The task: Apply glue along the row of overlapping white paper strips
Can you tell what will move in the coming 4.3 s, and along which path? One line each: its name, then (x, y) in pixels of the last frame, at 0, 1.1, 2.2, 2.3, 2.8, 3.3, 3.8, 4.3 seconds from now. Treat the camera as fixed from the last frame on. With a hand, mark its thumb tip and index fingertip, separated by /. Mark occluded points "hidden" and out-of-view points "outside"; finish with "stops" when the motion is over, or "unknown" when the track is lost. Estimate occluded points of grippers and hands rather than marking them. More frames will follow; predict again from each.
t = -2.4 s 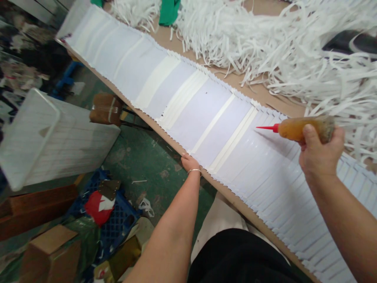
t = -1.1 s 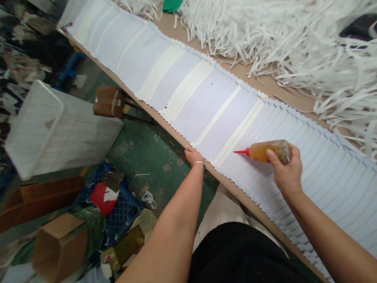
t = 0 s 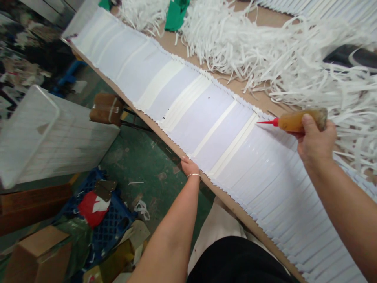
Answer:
amber glue bottle with red nozzle: (299, 122) (261, 156) (295, 117) (295, 115) (285, 116) (256, 150) (235, 173) (285, 116)
right hand: (303, 117)/(317, 116) (261, 160)/(274, 152) (299, 113)/(314, 111) (298, 112)/(313, 110) (288, 111)/(300, 109) (258, 151)/(269, 144) (233, 180)/(245, 163) (289, 113)/(303, 109)

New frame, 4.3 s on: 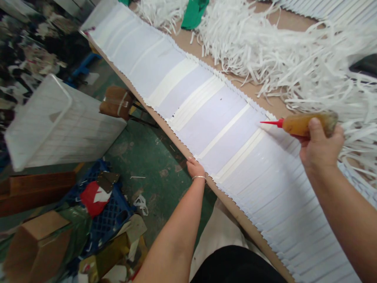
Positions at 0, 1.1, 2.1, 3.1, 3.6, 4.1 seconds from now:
amber glue bottle with red nozzle: (305, 125) (263, 154) (298, 121) (273, 133) (245, 159) (244, 161)
right hand: (310, 123)/(326, 119) (265, 156)/(278, 148) (300, 121)/(319, 116) (277, 128)/(288, 127) (244, 159)/(259, 151) (239, 169)/(257, 150)

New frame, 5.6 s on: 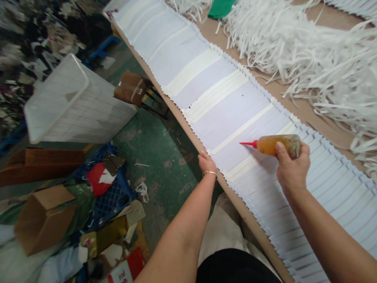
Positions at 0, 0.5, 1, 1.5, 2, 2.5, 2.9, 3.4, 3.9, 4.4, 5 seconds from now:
amber glue bottle with red nozzle: (275, 145) (247, 163) (318, 115) (312, 108) (288, 126) (259, 146) (243, 155) (313, 111) (309, 104) (287, 119) (245, 147)
right hand: (275, 148)/(289, 143) (246, 165)/(262, 154) (320, 114)/(343, 112) (316, 103)/(333, 104) (295, 121)/(306, 120) (260, 145)/(275, 140) (241, 158)/(257, 147) (312, 111)/(337, 106) (316, 96)/(329, 100) (293, 114)/(305, 114) (243, 149)/(259, 140)

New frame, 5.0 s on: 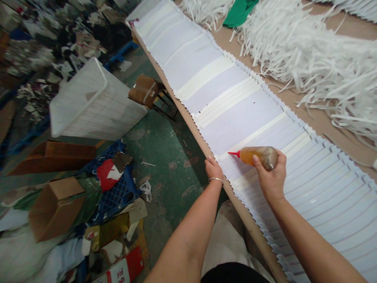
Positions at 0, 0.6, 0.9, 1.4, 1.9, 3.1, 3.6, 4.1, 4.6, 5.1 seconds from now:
amber glue bottle with red nozzle: (256, 156) (323, 123) (327, 113) (311, 117) hidden (259, 148) (261, 147) (305, 123) (288, 129) (322, 106)
right hand: (254, 158)/(271, 150) (324, 124)/(351, 120) (336, 109)/(349, 109) (317, 112)/(331, 112) unknown

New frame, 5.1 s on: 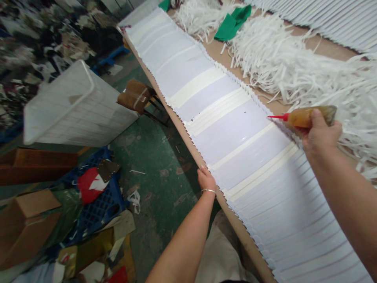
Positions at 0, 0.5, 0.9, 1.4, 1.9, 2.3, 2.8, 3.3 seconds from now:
amber glue bottle with red nozzle: (307, 118) (286, 127) (265, 140) (235, 157) (294, 127) (301, 113) (284, 120) (255, 137)
right hand: (313, 113)/(326, 115) (292, 122)/(303, 121) unknown

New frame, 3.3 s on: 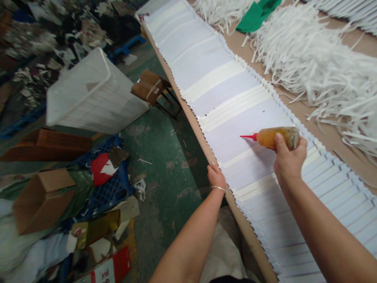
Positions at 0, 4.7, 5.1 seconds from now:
amber glue bottle with red nozzle: (274, 138) (261, 121) (261, 121)

